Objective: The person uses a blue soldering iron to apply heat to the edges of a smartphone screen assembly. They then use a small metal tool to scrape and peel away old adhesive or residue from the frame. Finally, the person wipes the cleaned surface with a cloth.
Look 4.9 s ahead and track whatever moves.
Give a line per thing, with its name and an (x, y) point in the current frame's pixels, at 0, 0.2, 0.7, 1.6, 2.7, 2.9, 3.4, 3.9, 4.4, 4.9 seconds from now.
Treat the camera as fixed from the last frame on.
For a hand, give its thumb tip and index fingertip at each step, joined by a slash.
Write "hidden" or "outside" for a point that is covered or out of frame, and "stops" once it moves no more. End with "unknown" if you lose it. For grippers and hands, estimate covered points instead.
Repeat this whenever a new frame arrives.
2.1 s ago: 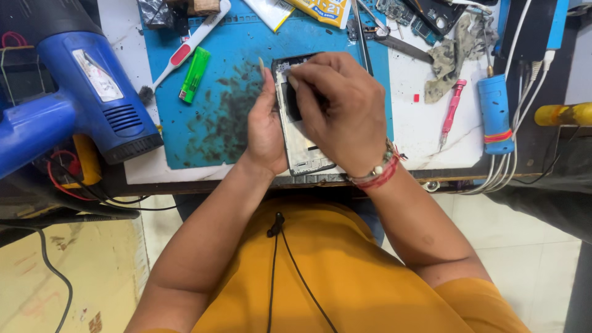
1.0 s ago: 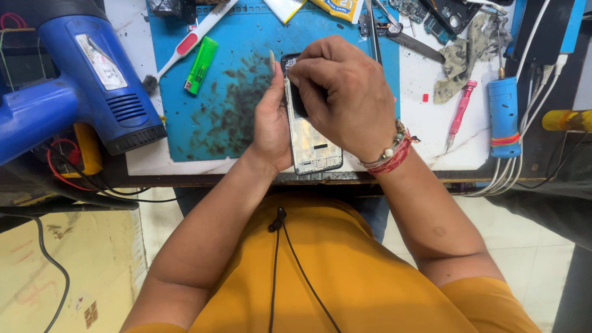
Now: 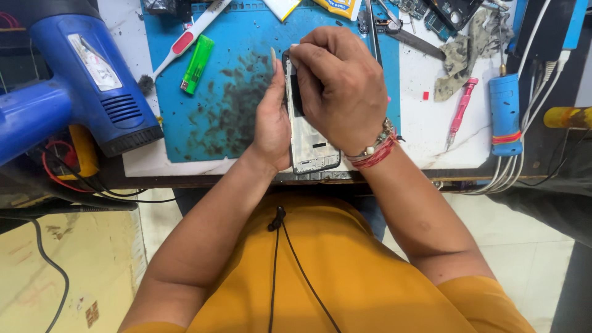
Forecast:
pink utility knife: (388, 99) hidden hidden hidden hidden (389, 78) (379, 138) (369, 123) (358, 107) (348, 91)
left hand: (274, 67)/(314, 58) (275, 67)/(312, 57) (274, 64)/(315, 63) (274, 57)/(331, 62) (275, 59)/(315, 56) (275, 60)/(313, 59) (271, 57)/(331, 61) (275, 58)/(334, 65) (274, 62)/(314, 61) (284, 65)/(331, 69)
right hand: (298, 57)/(297, 48) (298, 56)/(298, 48) (298, 88)/(294, 81) (321, 126)/(314, 119) (296, 51)/(296, 49) (302, 70)/(294, 70) (307, 158)/(291, 150) (318, 102)/(319, 95) (300, 71)/(316, 29) (310, 70)/(336, 35)

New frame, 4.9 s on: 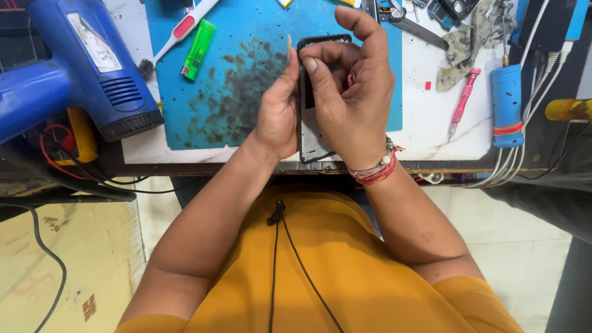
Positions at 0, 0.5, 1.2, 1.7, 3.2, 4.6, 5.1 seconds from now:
smartphone frame: (322, 98) (317, 92) (311, 86) (283, 80) (287, 80) stops
pink utility knife: (352, 80) hidden hidden (408, 99) stops
yellow needle-tip squeeze bottle: (571, 110) (571, 110) (571, 110) (571, 110) (408, 113) (566, 120) (566, 120)
left hand: (286, 54)/(334, 59) (277, 46)/(339, 45) (264, 44)/(340, 50) (214, 54)/(302, 39) (215, 48)/(310, 36) (213, 54)/(311, 39) (213, 53)/(310, 38)
right hand: (313, 58)/(341, 22) (308, 132)/(317, 105) (310, 173)/(302, 148) (495, 85)/(516, 82) (430, 109)/(417, 105) (500, 96)/(510, 90) (509, 37)/(511, 48)

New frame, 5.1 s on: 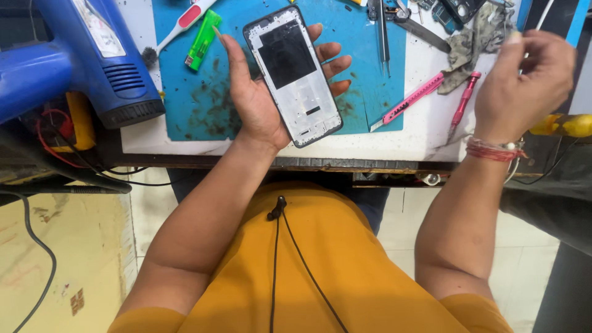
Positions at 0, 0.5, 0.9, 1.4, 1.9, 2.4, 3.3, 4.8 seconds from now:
smartphone frame: (293, 77) (292, 75) (289, 75) (295, 77) (296, 77) (294, 79) (301, 87) (296, 78)
stained grey cloth: (465, 52) (529, 54) (308, 108) (295, 64) (281, 107) (285, 123) (307, 37) (274, 89)
left hand: (216, 46)/(315, 34) (218, 42)/(318, 32) (230, 39)/(314, 28) (243, 35)/(318, 43) (237, 34)/(322, 31) (237, 41)/(313, 37) (254, 49)/(305, 40) (246, 49)/(314, 43)
right hand: (510, 40)/(511, 51) (575, 59)/(538, 56) (314, 120)/(313, 104) (311, 77)/(300, 64) (296, 124)/(279, 109) (296, 129)/(288, 121) (317, 47)/(311, 34) (286, 82)/(283, 70)

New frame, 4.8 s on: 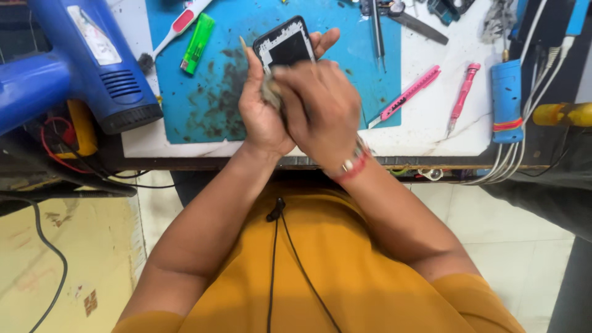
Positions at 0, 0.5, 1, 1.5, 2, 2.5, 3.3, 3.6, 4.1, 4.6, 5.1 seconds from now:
smartphone frame: (294, 80) (291, 82) (289, 82) (293, 83) (290, 81) (279, 77) stops
yellow needle-tip squeeze bottle: (566, 115) (566, 115) (566, 115) (566, 115) (566, 115) (566, 115) (550, 116) (410, 120) (393, 121) (367, 144) (585, 92)
stained grey cloth: (272, 92) (296, 151) (293, 139) (304, 80) (315, 132) (373, 55) stops
left hand: (244, 54)/(310, 45) (240, 50)/(310, 44) (238, 53)/(307, 44) (241, 59)/(313, 46) (237, 63)/(310, 44) (205, 66)/(291, 35) (201, 73)/(287, 40) (199, 68)/(288, 40) (201, 65)/(289, 38) (197, 67)/(288, 35) (198, 67)/(287, 42)
right hand: (283, 84)/(279, 73) (312, 147)/(301, 139) (308, 140)/(295, 130) (322, 82)/(316, 75) (322, 140)/(321, 132) (422, 97)/(428, 89) (506, 117)/(549, 109) (411, 123)/(416, 110) (403, 122)/(400, 116) (380, 150)/(379, 140) (570, 86)/outside

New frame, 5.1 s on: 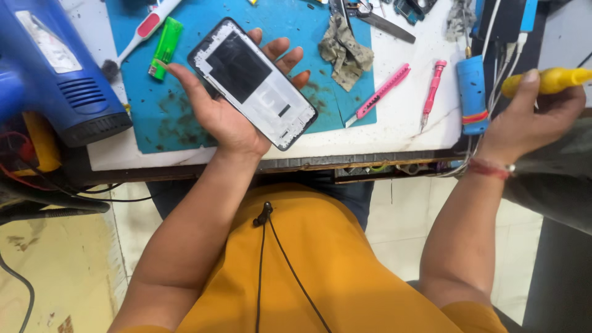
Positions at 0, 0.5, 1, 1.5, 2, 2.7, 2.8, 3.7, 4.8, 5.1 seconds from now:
smartphone frame: (253, 83) (255, 83) (254, 83) (254, 83) (256, 85) (255, 85) (256, 87) (265, 88) (271, 88) (260, 88)
yellow needle-tip squeeze bottle: (548, 81) (544, 95) (534, 94) stops
stained grey cloth: (345, 54) (345, 54) (349, 37) (303, 112) (308, 113) (382, 131) (345, 135) (308, 130) (245, 76) (259, 127)
left hand: (166, 72)/(259, 42) (170, 70)/(262, 40) (169, 66)/(260, 37) (179, 62)/(265, 40) (185, 69)/(268, 43) (181, 68)/(266, 41) (181, 68)/(267, 41) (201, 75)/(282, 50) (215, 59)/(287, 48) (196, 56)/(275, 42)
right hand: (533, 76)/(561, 74) (537, 87)/(559, 91) (353, 51)/(360, 47) (333, 124)/(314, 116) (334, 122)/(321, 116) (382, 119)/(384, 122) (342, 136)/(345, 130) (328, 144)/(313, 132) (255, 84)/(248, 73) (273, 129)/(260, 119)

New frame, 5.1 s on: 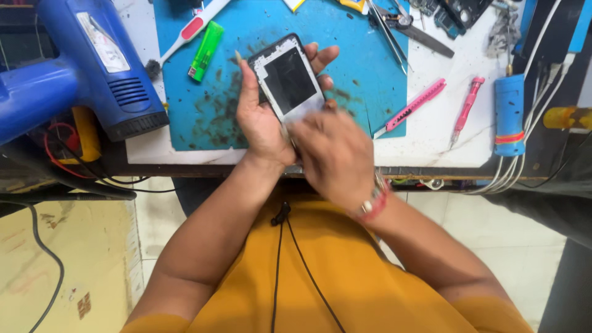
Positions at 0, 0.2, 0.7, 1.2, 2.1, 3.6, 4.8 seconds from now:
smartphone frame: (292, 95) (298, 96) (294, 86) (297, 92) (302, 105) (298, 100) (302, 98)
pink utility knife: (413, 106) (413, 106) (413, 106) (413, 106) (413, 106) (413, 106) (398, 116)
stained grey cloth: (288, 132) (302, 155) (256, 70) (276, 100) (311, 68) (279, 112) (447, 55)
left hand: (235, 62)/(311, 54) (242, 62)/(317, 53) (236, 68)/(316, 50) (246, 65)/(324, 49) (286, 105)/(263, 77) (247, 73)/(322, 70) (288, 62)/(320, 43)
right hand: (301, 136)/(290, 125) (313, 155)/(304, 146) (272, 78)/(267, 63) (287, 104)/(280, 91) (324, 61)/(318, 55) (292, 117)/(282, 102) (406, 122)/(405, 107)

